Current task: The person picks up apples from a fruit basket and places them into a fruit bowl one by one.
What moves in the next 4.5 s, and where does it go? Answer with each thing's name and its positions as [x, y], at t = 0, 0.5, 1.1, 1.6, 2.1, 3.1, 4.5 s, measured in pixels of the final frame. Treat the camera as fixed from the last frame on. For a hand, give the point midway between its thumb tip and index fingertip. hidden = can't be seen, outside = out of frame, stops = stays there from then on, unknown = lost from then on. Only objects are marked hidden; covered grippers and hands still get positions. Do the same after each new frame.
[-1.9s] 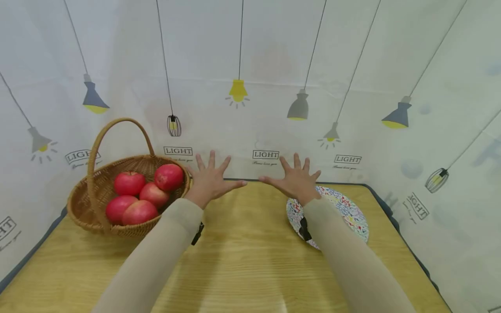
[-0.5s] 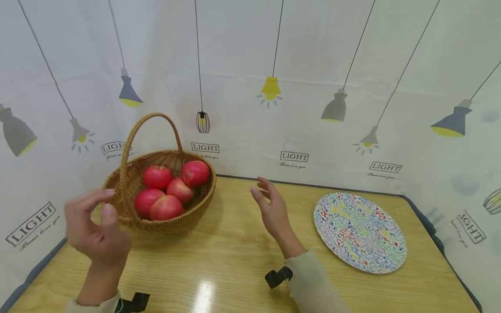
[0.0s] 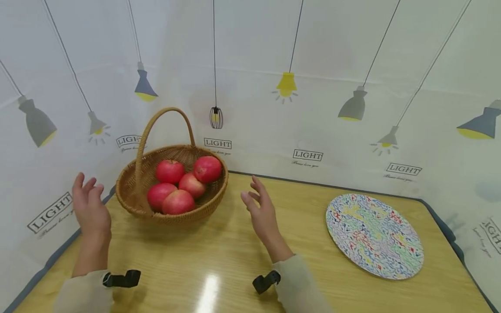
wicker basket with handle: [172, 184] [173, 185] [173, 185] [174, 185] [185, 185] [200, 186] [222, 189]
left hand: [98, 177] [117, 181] [133, 182] [136, 182] [145, 182] [158, 186] [178, 190]
right hand: [247, 183] [226, 184] [222, 185] [224, 185] [233, 183] [248, 185] [270, 185]

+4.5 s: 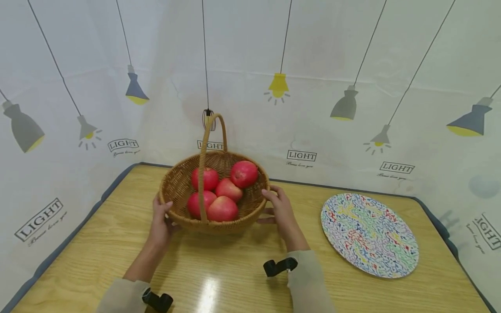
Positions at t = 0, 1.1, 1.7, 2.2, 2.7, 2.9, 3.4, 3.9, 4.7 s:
left hand: [171, 193] [177, 183] [181, 184] stops
right hand: [265, 186] [270, 188] [277, 176] [263, 169] [254, 165] [254, 169] [250, 166] [252, 167] [250, 162]

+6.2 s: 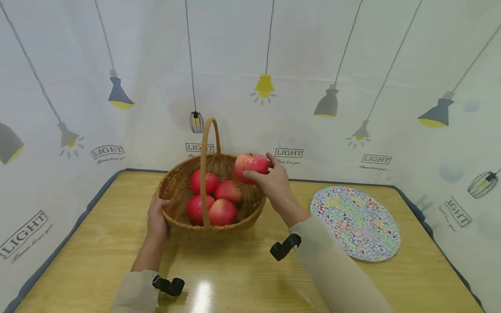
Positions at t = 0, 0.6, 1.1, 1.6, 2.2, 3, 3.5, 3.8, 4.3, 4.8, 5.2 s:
red apple: [252, 168] [291, 175] [328, 181] [350, 189] [346, 195] [337, 202] stops
right hand: [256, 161] [293, 169] [323, 176] [346, 182] [342, 190] [334, 198] [333, 198] [333, 198] [334, 196] [328, 187] [286, 176]

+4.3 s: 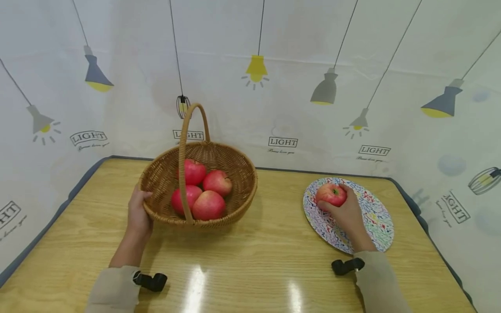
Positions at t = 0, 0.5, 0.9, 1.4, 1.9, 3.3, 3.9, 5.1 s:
red apple: [218, 183] [218, 183] [218, 183] [218, 183] [215, 182] [223, 168] [235, 163] [334, 198]
right hand: [328, 189] [322, 180] [277, 168] [223, 166] [216, 171] [225, 167] [235, 163] [325, 193]

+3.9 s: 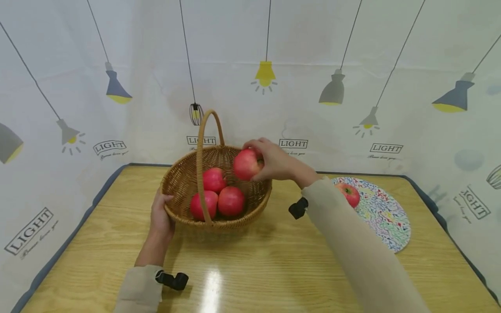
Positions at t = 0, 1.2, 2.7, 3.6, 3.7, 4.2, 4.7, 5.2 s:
red apple: [248, 164] [348, 195] [378, 197] [375, 197] stops
right hand: [247, 165] [338, 192] [370, 191] [367, 191] [367, 191] [376, 183] [318, 162] [251, 161]

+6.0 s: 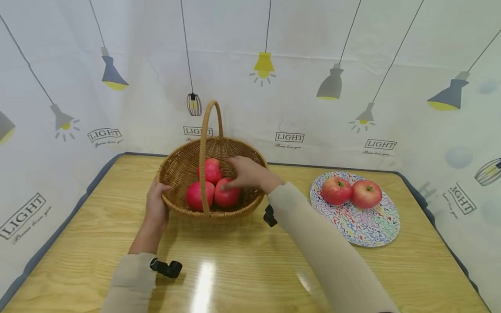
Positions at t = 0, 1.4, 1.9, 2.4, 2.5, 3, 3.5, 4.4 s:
red apple: [227, 193] [228, 192] [228, 181] [235, 170] [238, 170] [252, 169] [281, 176] [330, 185]
right hand: [226, 173] [225, 189] [226, 179] [234, 170] [236, 169] [252, 168] [281, 172] [329, 178]

